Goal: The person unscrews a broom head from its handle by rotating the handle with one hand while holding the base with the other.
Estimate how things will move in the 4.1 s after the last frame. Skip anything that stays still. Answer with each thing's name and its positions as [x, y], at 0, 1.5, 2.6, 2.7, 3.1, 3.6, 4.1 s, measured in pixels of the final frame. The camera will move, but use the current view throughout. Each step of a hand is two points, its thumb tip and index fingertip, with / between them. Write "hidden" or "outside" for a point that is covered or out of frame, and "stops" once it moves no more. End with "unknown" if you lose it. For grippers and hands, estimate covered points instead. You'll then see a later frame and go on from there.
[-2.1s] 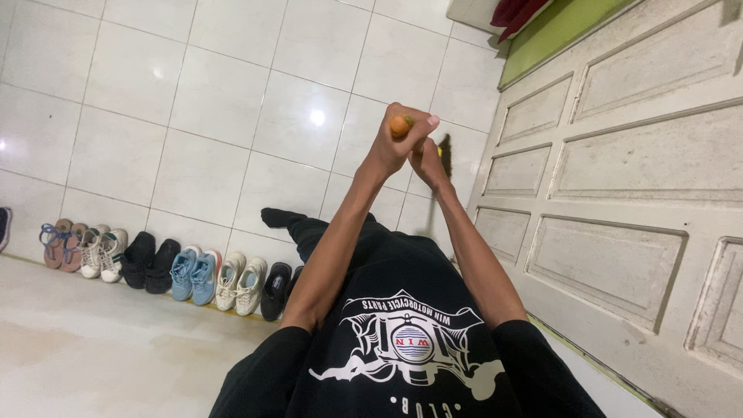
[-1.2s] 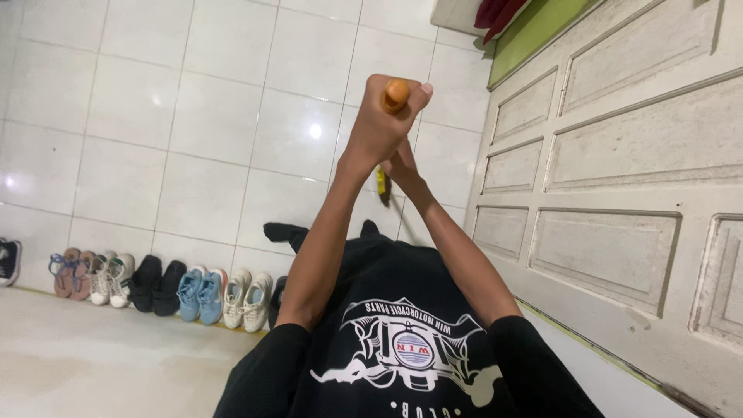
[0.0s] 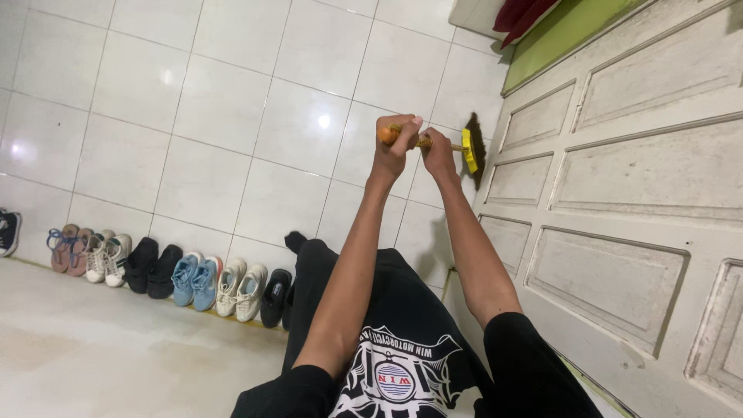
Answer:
broom with yellow head and orange-tipped handle: [430, 143] [380, 106] [362, 55] [384, 47] [459, 8] [467, 13] [426, 17]
left hand: [417, 119]/[401, 145] [404, 53]/[362, 70] outside outside outside outside outside
right hand: [423, 140]/[422, 139] [374, 105]/[381, 90] [369, 72]/[367, 76] [386, 59]/[382, 55] [455, 38]/[452, 39] [456, 43]/[454, 47] [418, 42]/[415, 44]

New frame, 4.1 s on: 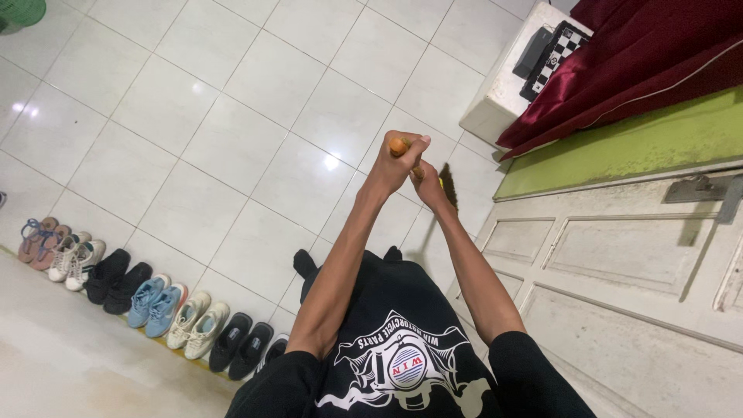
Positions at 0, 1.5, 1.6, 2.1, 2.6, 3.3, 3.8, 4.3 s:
broom with yellow head and orange-tipped handle: [418, 170] [339, 169] [343, 165] [442, 147] [482, 147] [469, 143] [467, 133] [459, 119]
left hand: [426, 139]/[404, 162] [329, 164]/[301, 183] [333, 162]/[313, 186] [465, 139]/[438, 158] [493, 137]/[474, 157] [469, 123]/[462, 144] [480, 108]/[460, 127] [480, 94]/[462, 117]
right hand: [412, 172]/[410, 172] [354, 180]/[352, 174] [358, 179]/[361, 169] [446, 154]/[443, 156] [470, 154]/[472, 153] [457, 149]/[454, 153] [457, 140]/[452, 142] [443, 120]/[436, 127]

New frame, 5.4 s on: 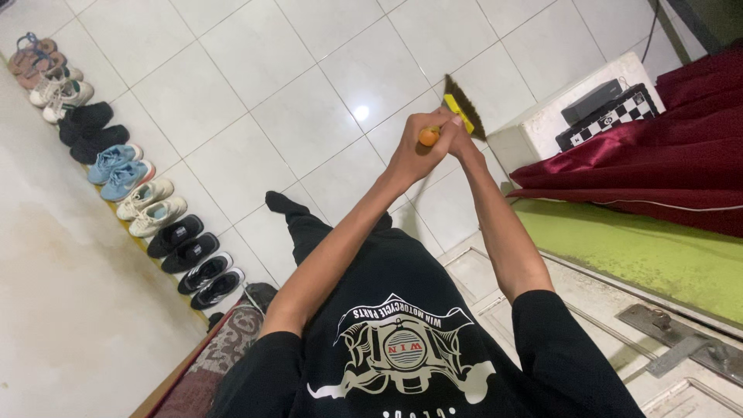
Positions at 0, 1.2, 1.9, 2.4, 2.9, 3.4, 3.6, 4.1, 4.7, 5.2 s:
broom with yellow head and orange-tipped handle: [445, 124] [389, 124] [450, 145] [424, 140] [367, 109] [302, 79] [284, 79] [253, 40] [297, 102] [258, 96]
left hand: [456, 122]/[451, 138] [410, 124]/[385, 151] [467, 149]/[436, 158] [434, 139]/[408, 153] [356, 97]/[340, 113] [281, 54]/[243, 58] [265, 42]/[221, 47] [197, 15]/[162, 18] [245, 78]/[214, 77] [217, 55]/[181, 56]
right hand: [428, 129]/[432, 124] [395, 128]/[396, 128] [436, 150]/[442, 152] [411, 147]/[415, 146] [365, 119]/[367, 125] [311, 95]/[313, 98] [293, 86]/[297, 85] [289, 80]/[298, 75] [324, 123]/[323, 126] [286, 99]/[283, 93]

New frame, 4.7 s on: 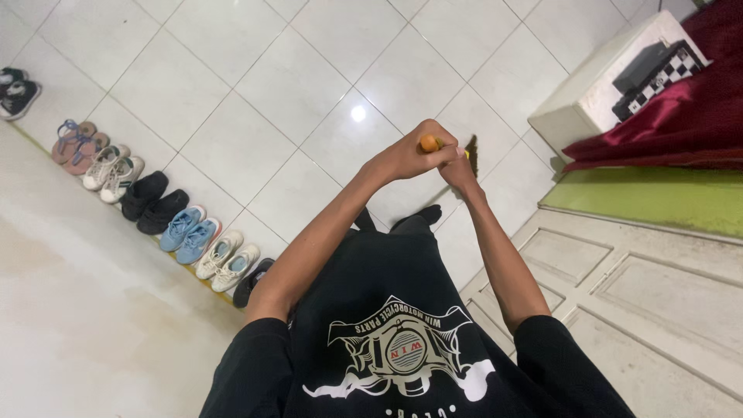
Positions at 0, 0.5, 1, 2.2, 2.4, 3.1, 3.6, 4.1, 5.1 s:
broom with yellow head and orange-tipped handle: [448, 150] [424, 156] [432, 143] [443, 145] [438, 137] [428, 149] [423, 151] [391, 142] [323, 136]
left hand: [459, 153]/[425, 157] [445, 141]/[411, 150] [465, 129]/[430, 147] [404, 123]/[421, 145] [420, 118]/[429, 127] [435, 135]/[429, 152] [465, 125]/[430, 153] [420, 113]/[394, 144] [296, 114]/[287, 135]
right hand: [441, 156]/[438, 158] [412, 145]/[409, 140] [409, 134]/[407, 129] [430, 144]/[431, 142] [426, 137]/[427, 135] [415, 148]/[412, 146] [402, 141]/[399, 128] [376, 140]/[381, 143] [330, 139]/[334, 133]

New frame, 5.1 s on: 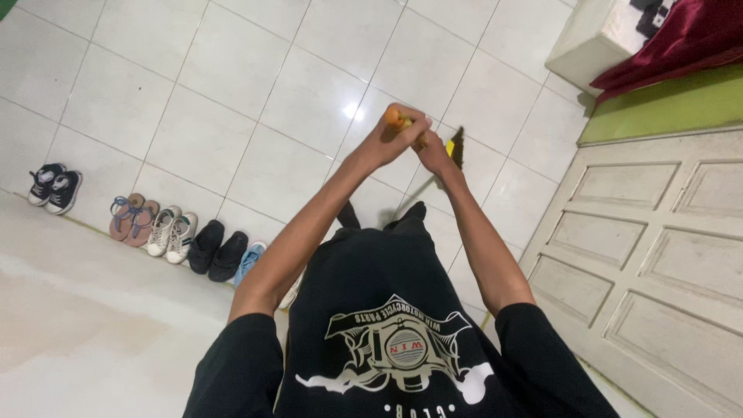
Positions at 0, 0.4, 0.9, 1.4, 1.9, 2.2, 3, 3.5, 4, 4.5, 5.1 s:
broom with yellow head and orange-tipped handle: [423, 137] [401, 140] [385, 128] [404, 141] [402, 148] [400, 142] [390, 124] [383, 146] [362, 138] [326, 118] [415, 93]
left hand: [429, 122]/[417, 144] [412, 116]/[387, 135] [415, 92]/[385, 111] [410, 107]/[390, 133] [412, 111]/[397, 105] [425, 82]/[410, 88] [418, 87]/[391, 111] [356, 72]/[342, 101] [357, 75]/[340, 107] [292, 58]/[294, 94] [320, 55]/[344, 79]
right hand: [410, 140]/[409, 134] [392, 135]/[386, 129] [374, 123]/[371, 119] [394, 140]/[400, 150] [395, 158]/[397, 154] [389, 151]/[396, 150] [396, 128]/[397, 120] [384, 153]/[392, 150] [371, 135]/[366, 125] [337, 113]/[336, 102] [415, 102]/[418, 90]

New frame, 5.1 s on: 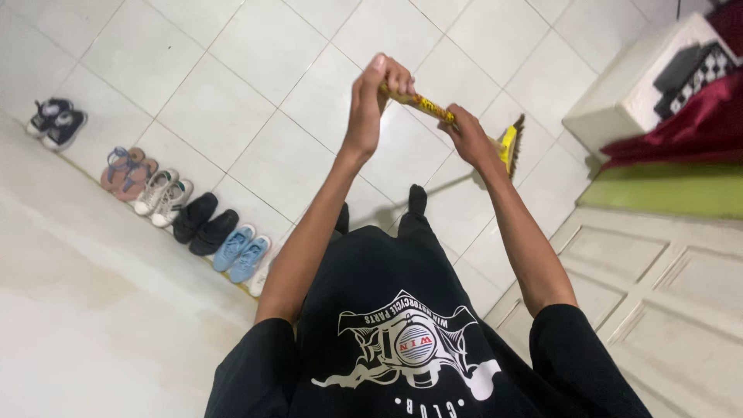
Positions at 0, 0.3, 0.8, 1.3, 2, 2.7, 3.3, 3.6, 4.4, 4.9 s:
broom with yellow head and orange-tipped handle: [448, 117] [478, 114] [480, 119] [492, 106] [486, 113] [498, 117] [455, 102] [404, 77] [304, 15] [317, 6]
left hand: [374, 60]/[389, 88] [449, 82]/[454, 107] [460, 111]/[474, 142] [515, 79]/[498, 119] [552, 57]/[527, 111] [504, 74]/[493, 117] [470, 27]/[456, 82] outside/[388, 47] outside outside/[257, 6]
right hand: [441, 125]/[447, 115] [468, 123]/[473, 116] [466, 126]/[463, 121] [468, 120]/[462, 114] [451, 125]/[443, 122] [474, 128]/[472, 123] [437, 119]/[432, 110] [395, 101]/[390, 89] [312, 43]/[309, 36] [328, 33]/[328, 20]

